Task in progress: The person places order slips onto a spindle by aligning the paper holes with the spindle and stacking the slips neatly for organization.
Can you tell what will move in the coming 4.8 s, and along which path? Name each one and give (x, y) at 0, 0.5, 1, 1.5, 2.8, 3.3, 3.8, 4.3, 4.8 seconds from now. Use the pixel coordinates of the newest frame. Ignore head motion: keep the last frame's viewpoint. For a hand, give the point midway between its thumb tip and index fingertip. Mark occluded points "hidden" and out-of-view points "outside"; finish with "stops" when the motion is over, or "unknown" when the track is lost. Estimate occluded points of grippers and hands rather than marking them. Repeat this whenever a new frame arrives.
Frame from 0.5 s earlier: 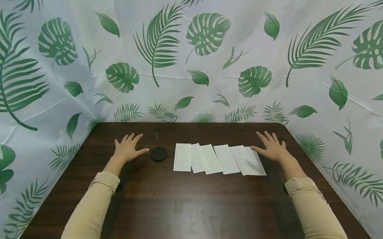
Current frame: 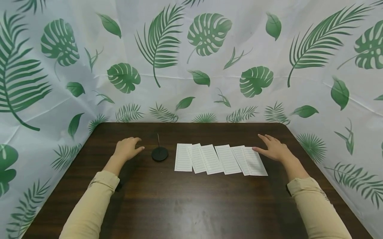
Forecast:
left hand: (149, 144) (149, 145) (151, 146) (151, 151) (160, 155) (165, 151) stops
right hand: (261, 142) (262, 145) (260, 150) (258, 155) (234, 160) (223, 158) (213, 157) (202, 153) (191, 150)

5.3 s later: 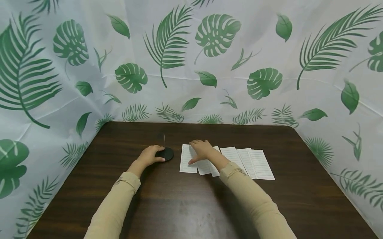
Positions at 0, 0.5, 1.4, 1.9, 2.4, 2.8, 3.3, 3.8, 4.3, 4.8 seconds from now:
white order slip: (189, 159) (188, 159) (187, 158) (186, 157) (184, 154) (182, 150) (183, 150) (188, 148) stops
right hand: (196, 152) (195, 156) (190, 155) (186, 153) (188, 145) (194, 140) (195, 151) (198, 150) stops

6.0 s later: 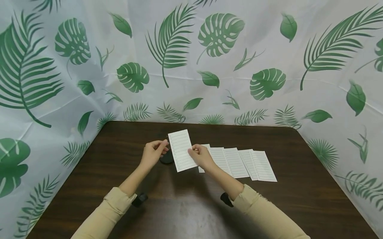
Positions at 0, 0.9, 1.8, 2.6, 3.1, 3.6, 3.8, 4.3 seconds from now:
white order slip: (183, 150) (175, 146) (174, 146) (173, 145) (173, 146) (173, 146) (174, 152) (174, 160)
left hand: (175, 143) (173, 135) (172, 134) (172, 133) (172, 134) (171, 135) (172, 140) (172, 149)
right hand: (195, 151) (188, 153) (187, 151) (186, 150) (185, 151) (186, 153) (187, 157) (187, 166)

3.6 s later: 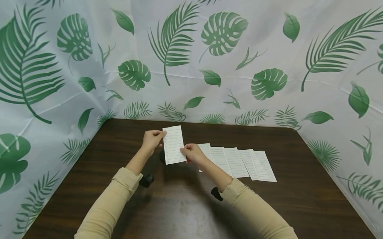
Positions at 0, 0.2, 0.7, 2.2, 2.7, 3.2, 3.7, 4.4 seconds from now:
white order slip: (174, 145) (175, 150) (174, 159) (175, 163) stops
left hand: (172, 133) (173, 139) (173, 148) (169, 148) (169, 153) (171, 153) stops
right hand: (187, 152) (188, 156) (188, 165) (192, 166) (201, 161) (207, 154) (211, 153) (210, 156)

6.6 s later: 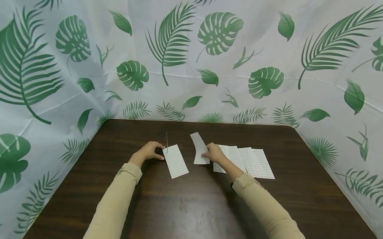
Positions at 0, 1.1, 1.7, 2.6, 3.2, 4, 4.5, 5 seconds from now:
white order slip: (200, 149) (200, 147) (197, 147) (190, 154) (186, 149) (176, 141) stops
left hand: (171, 153) (171, 152) (168, 147) (184, 145) (182, 141) (175, 130) stops
right hand: (210, 154) (211, 153) (209, 153) (203, 162) (200, 160) (191, 151) stops

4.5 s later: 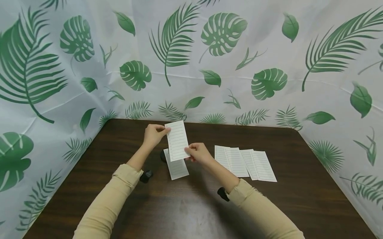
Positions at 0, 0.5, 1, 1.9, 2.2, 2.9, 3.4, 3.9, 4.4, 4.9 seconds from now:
white order slip: (177, 141) (177, 142) (175, 141) (175, 143) (176, 143) (176, 145) (176, 151) (176, 155) (177, 159) (177, 162)
left hand: (175, 129) (175, 130) (174, 131) (173, 132) (173, 131) (173, 134) (173, 138) (173, 143) (173, 147) (172, 150)
right hand: (191, 151) (191, 151) (190, 150) (190, 151) (190, 152) (191, 154) (192, 160) (194, 166) (195, 170) (194, 171)

